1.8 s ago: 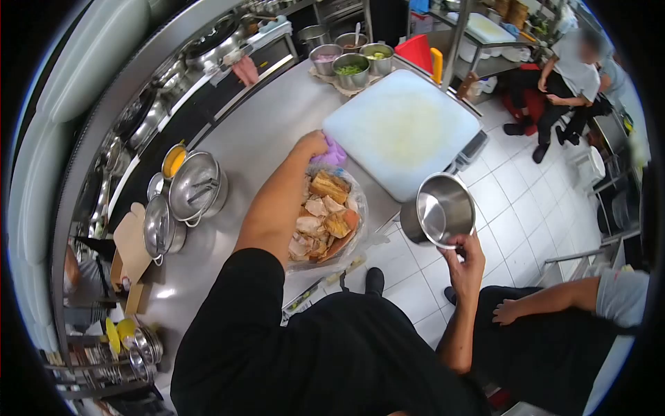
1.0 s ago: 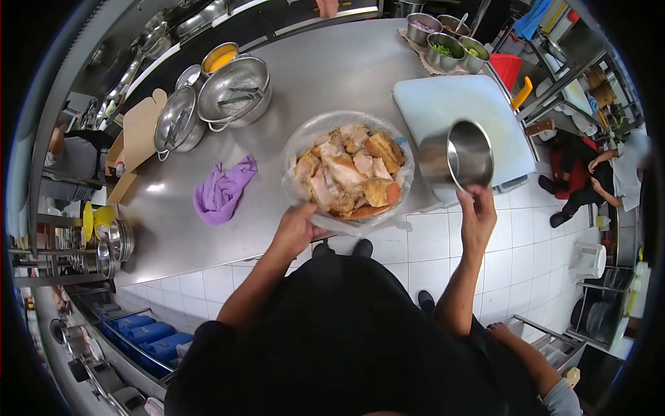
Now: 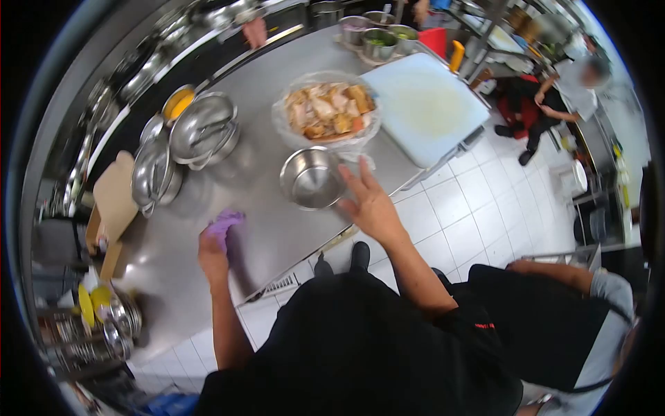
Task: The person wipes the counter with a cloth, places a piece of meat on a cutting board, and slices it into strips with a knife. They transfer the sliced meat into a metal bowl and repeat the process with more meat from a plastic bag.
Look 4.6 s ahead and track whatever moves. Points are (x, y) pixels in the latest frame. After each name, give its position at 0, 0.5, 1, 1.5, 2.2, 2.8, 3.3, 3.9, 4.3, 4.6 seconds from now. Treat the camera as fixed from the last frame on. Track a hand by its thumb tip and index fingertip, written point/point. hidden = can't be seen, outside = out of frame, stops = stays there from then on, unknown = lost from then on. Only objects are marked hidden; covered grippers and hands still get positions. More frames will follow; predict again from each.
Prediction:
purple cloth: (224, 229) (273, 260) (223, 209) (220, 214) stops
cleaver with wooden handle: (480, 78) (480, 78) (480, 78) (478, 93) (501, 87) (440, 88) (433, 87) (440, 86) stops
piece of meat with orange skin: (349, 124) (349, 124) (349, 124) (349, 124) (349, 124) (334, 121) (327, 127) (427, 102) (424, 103) (432, 100)
left hand: (215, 234)/(211, 226) (257, 225)/(255, 212) (225, 227)/(199, 207) (320, 190)/(299, 178) (309, 143)/(294, 135) (338, 125)/(321, 118) (342, 128)/(317, 124) (431, 113)/(428, 95) (430, 113)/(421, 97) (438, 109)/(421, 99)
right hand: (340, 201)/(344, 167) (267, 249)/(230, 209) (481, 99)/(488, 89) (487, 96)/(486, 92) (550, 101)/(545, 88) (477, 119)/(477, 110) (476, 109)/(463, 92) (470, 101)/(464, 96) (469, 105)/(463, 99) (470, 104)/(467, 101)

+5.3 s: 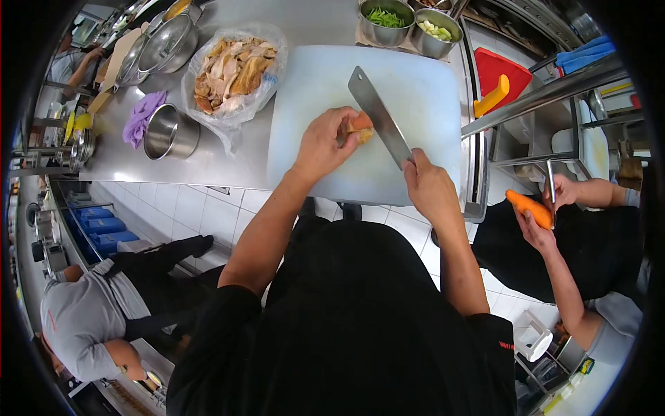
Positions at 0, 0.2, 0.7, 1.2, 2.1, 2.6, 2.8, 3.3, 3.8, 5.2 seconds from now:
cleaver with wooden handle: (381, 119) (379, 101) (369, 105) (388, 131) (357, 95) (382, 130) (377, 119) (371, 109) (370, 124) (342, 105)
left hand: (355, 137)/(353, 115) (355, 138)/(354, 115) (354, 137)/(355, 115) (354, 134)/(355, 114) (354, 129)/(355, 114) (353, 130)/(357, 119) (352, 127)/(353, 119) (343, 132)/(342, 114) (343, 132)/(342, 114) (344, 133)/(340, 122)
right hand: (406, 162)/(414, 158) (410, 148)/(417, 144) (404, 151)/(415, 153) (423, 179)/(433, 178) (390, 138)/(402, 136) (418, 181)/(430, 181) (414, 161)/(425, 164) (405, 155)/(414, 154) (408, 172)/(419, 173) (373, 148)/(384, 143)

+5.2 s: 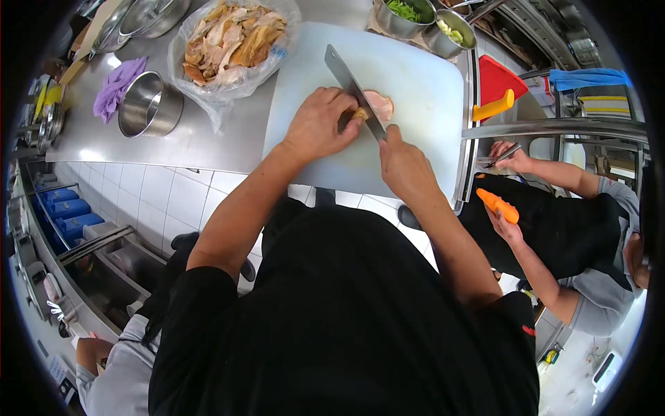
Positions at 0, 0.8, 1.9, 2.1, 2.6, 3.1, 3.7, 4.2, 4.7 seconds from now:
cleaver with wooden handle: (355, 93) (371, 109) (362, 101) (359, 88) (371, 104) (372, 97) (358, 95) (360, 89) (339, 108)
piece of meat with orange skin: (359, 113) (358, 115) (357, 117) (354, 118) (355, 117) (361, 118) (361, 119) (333, 108) (385, 114)
left hand: (356, 123)/(353, 111) (355, 125)/(353, 112) (352, 127)/(352, 113) (350, 128)/(350, 112) (350, 130)/(349, 114) (357, 128)/(355, 113) (355, 129)/(356, 113) (328, 119)/(331, 99) (233, 43)/(228, 37)
right hand: (384, 143)/(394, 138) (404, 161)/(414, 154) (392, 150)/(402, 146) (383, 131)/(391, 127) (398, 153)/(405, 152) (403, 154)/(412, 148) (388, 146)/(396, 140) (386, 137)/(391, 112) (366, 167)/(375, 135)

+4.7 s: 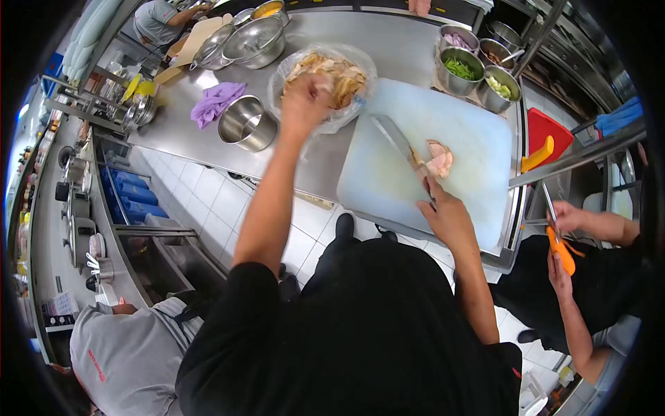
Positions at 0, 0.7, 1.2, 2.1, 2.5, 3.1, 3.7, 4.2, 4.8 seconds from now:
cleaver with wooden handle: (403, 151) (428, 194) (433, 213) (459, 212) (464, 188) (433, 158) (418, 143) (423, 139) (430, 127)
piece of meat with orange skin: (439, 158) (438, 160) (443, 161) (423, 155) (427, 178) (432, 175) (428, 179) (397, 162) (405, 171)
left hand: (325, 88)/(321, 82) (413, 172)/(425, 161) (425, 157)/(445, 148) (412, 150)/(409, 146) (425, 177)/(418, 164) (426, 180)/(426, 174) (419, 184)/(420, 180) (392, 160)/(397, 150) (401, 174)/(404, 163)
right hand: (421, 202)/(431, 176) (440, 228)/(439, 199) (471, 255)/(465, 234) (487, 255)/(485, 252) (481, 234)/(485, 236) (456, 204)/(464, 205) (440, 192)/(449, 193) (444, 180)/(452, 182) (445, 180)/(452, 182)

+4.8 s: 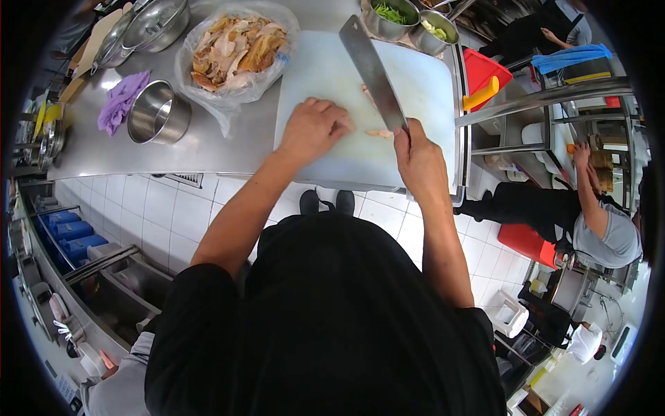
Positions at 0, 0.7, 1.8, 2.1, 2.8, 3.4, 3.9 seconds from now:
cleaver with wooden handle: (373, 75) (346, 94) (344, 96) (350, 87) (347, 130) (353, 84) (353, 90)
piece of meat with orange skin: (346, 126) (349, 129) (345, 129) (383, 101) (380, 76) (358, 121) (358, 124)
left hand: (341, 130)/(344, 117) (340, 133)/(342, 126) (341, 132)/(341, 127) (336, 113)/(338, 109) (379, 71)/(384, 66) (346, 118)/(345, 113) (349, 122)/(348, 118)
right hand: (398, 130)/(404, 131) (372, 140)/(382, 137) (367, 144)/(375, 141) (371, 134)/(375, 136) (383, 166)/(386, 160) (384, 132)/(391, 128) (381, 134)/(388, 129)

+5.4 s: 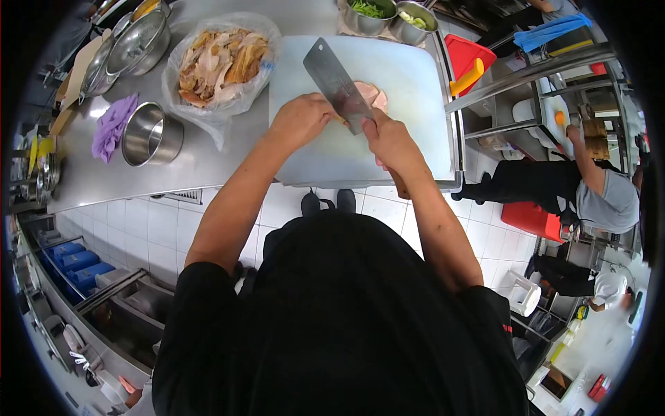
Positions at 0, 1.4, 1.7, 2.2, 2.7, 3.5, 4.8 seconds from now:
cleaver with wooden handle: (338, 86) (365, 95) (349, 80) (339, 84) (336, 84) (334, 90) (335, 113)
piece of meat with orange skin: (341, 119) (334, 117) (352, 121) (350, 122) (347, 119) (343, 123) (369, 109)
left hand: (328, 116)/(327, 115) (312, 114)/(320, 108) (346, 130)/(349, 119) (341, 124)/(342, 119) (340, 125)/(343, 120) (338, 124)/(339, 119) (379, 85)/(388, 88)
right hand: (364, 121)/(369, 130) (395, 135)/(399, 134) (380, 120)/(386, 117) (371, 132)/(378, 127) (366, 123)/(375, 117) (359, 132)/(367, 125) (363, 145)/(359, 142)

